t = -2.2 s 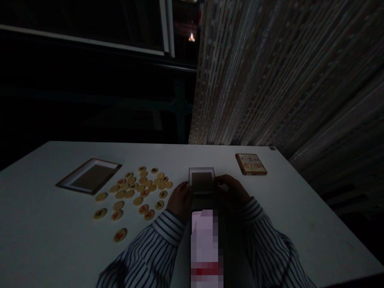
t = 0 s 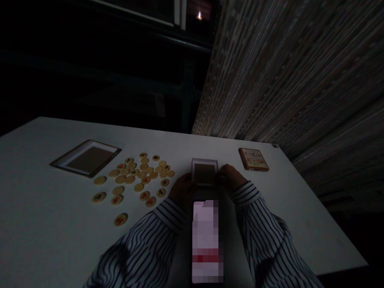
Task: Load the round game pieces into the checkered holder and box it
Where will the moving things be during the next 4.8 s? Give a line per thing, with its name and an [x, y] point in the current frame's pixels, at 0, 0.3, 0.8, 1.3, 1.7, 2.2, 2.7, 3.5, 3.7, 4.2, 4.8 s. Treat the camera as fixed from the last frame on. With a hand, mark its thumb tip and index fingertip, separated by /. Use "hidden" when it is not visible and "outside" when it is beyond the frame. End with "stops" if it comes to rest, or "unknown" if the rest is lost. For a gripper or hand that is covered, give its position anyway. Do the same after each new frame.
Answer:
left hand: [195, 185]/[197, 183] [195, 185]/[197, 183] [195, 185]/[197, 183] [196, 185]/[197, 183] [196, 185]/[197, 183] [195, 185]/[197, 183] [196, 185]/[197, 183] [214, 186]/[218, 182] stops
right hand: [217, 180]/[215, 179] [218, 180]/[216, 179] [218, 180]/[216, 178] [218, 180]/[216, 178] [217, 181]/[215, 178] [217, 182]/[215, 179] [218, 181]/[217, 177] [221, 188]/[218, 182] stops

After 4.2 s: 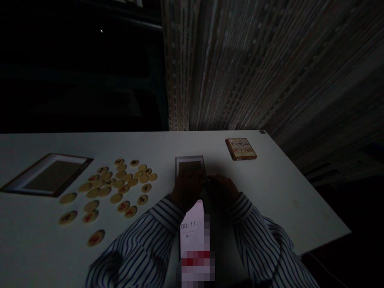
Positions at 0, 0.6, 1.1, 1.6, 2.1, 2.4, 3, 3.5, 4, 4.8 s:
left hand: [201, 183]/[206, 178] [201, 182]/[206, 177] [201, 181]/[205, 175] [201, 181]/[205, 176] [182, 182]/[184, 172] [174, 189]/[176, 180] [175, 191]/[179, 183] [147, 206]/[150, 198] [126, 224]/[122, 212] [134, 218]/[132, 208]
right hand: [208, 184]/[205, 178] [208, 183]/[205, 177] [207, 183]/[205, 177] [208, 183]/[205, 177] [207, 182]/[205, 177] [206, 182]/[204, 177] [207, 182]/[204, 177] [209, 182]/[206, 180] [190, 192]/[189, 192] [155, 217]/[154, 212]

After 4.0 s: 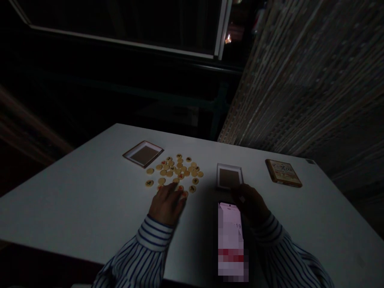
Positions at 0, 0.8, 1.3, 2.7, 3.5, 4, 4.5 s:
round wooden game piece with red character: [184, 194] [184, 194] [184, 194] [206, 178] [223, 182] hidden hidden
left hand: [183, 199]/[182, 190] [185, 198]/[185, 190] [186, 197]/[185, 191] [209, 181]/[208, 176] [223, 182]/[224, 181] [233, 187]/[231, 191] [234, 188]/[233, 187]
right hand: [233, 192]/[230, 193] [203, 202]/[201, 199] [204, 203]/[201, 198] [235, 187]/[230, 186] [240, 186]/[235, 183] [234, 187]/[231, 184] [233, 185]/[233, 183]

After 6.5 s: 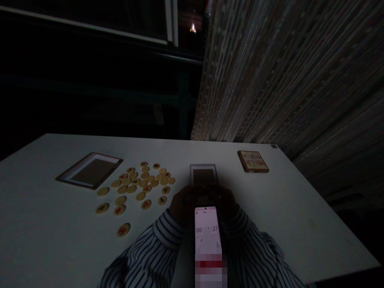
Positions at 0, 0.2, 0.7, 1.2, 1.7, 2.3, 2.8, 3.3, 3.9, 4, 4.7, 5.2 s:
round wooden game piece with red character: hidden hidden hidden [208, 186] [214, 181] hidden hidden hidden hidden hidden hidden hidden
left hand: [200, 191]/[203, 187] [198, 190]/[201, 187] [199, 190]/[201, 188] [192, 187]/[194, 185] [191, 190]/[194, 185] [192, 192]/[196, 188] stops
right hand: [207, 190]/[203, 188] [205, 195]/[201, 187] [203, 195]/[201, 188] [209, 192]/[205, 185] [215, 184]/[214, 179] [211, 185]/[211, 184] stops

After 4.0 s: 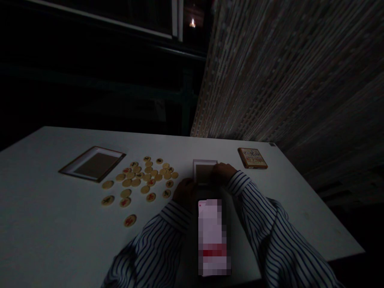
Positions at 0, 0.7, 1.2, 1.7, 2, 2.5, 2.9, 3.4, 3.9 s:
right hand: [211, 180]/[212, 177] [212, 180]/[212, 177] [212, 181]/[212, 178] [212, 180]/[212, 176] [212, 180]/[212, 177] [212, 180]/[211, 178] [221, 177]/[217, 176] [221, 187]/[217, 176] [220, 185]/[217, 178]

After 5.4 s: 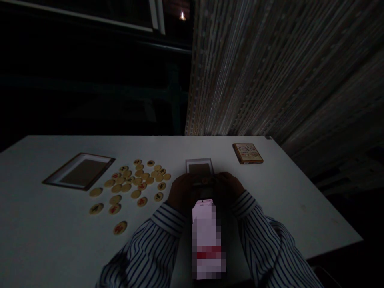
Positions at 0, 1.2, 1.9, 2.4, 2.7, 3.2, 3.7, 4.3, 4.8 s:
left hand: [199, 188]/[199, 178] [204, 184]/[208, 181] [204, 184]/[208, 181] [205, 183]/[209, 180] [205, 183]/[208, 181] [189, 181]/[192, 174] [187, 183]/[190, 175] [188, 183]/[191, 176] [184, 180]/[186, 176]
right hand: [217, 186]/[213, 175] [213, 184]/[210, 175] [213, 183]/[211, 176] [213, 183]/[211, 175] [213, 183]/[211, 177] [215, 186]/[213, 175] [216, 185]/[214, 176] [216, 184]/[214, 176] [223, 180]/[219, 173]

